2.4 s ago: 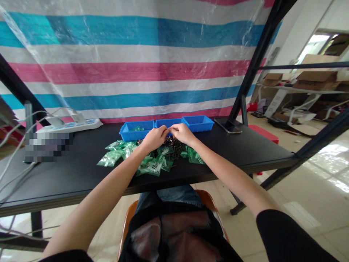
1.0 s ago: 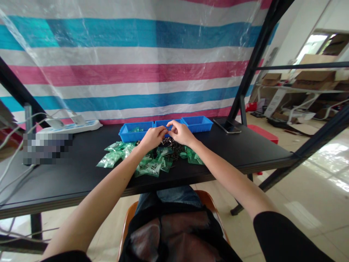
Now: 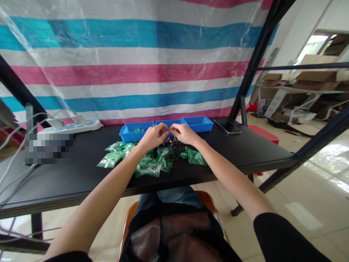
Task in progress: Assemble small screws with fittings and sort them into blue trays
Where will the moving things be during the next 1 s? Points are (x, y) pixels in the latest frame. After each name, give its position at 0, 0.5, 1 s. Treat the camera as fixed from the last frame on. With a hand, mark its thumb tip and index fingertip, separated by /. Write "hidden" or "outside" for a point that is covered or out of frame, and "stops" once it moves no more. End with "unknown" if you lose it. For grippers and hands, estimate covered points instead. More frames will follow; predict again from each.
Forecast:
right hand: (170, 131)/(169, 133) (168, 133)/(167, 131) (223, 115)/(225, 116)

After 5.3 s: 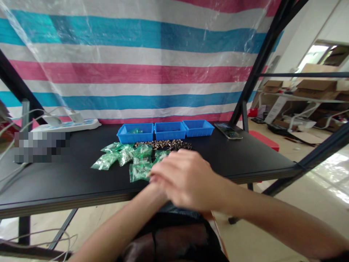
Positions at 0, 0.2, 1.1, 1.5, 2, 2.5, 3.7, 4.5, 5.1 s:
small dark screw with fitting: hidden (184, 114) (167, 131) (166, 132) (165, 133) (167, 132) (195, 124) hidden hidden
left hand: (192, 154)/(194, 158) (174, 135)/(178, 136) (165, 132)/(166, 132) (165, 132)/(165, 137) (163, 132)/(164, 138) (166, 137)/(167, 133) (165, 144)/(168, 143) (163, 146)/(165, 146) (168, 139)/(165, 139)
right hand: (154, 180)/(148, 182) (182, 117)/(179, 123) (168, 132)/(168, 132) (168, 134)/(167, 133) (167, 134)/(166, 135) (169, 131)/(167, 134) (197, 121)/(196, 125) (192, 123)/(191, 125) (170, 137)/(167, 138)

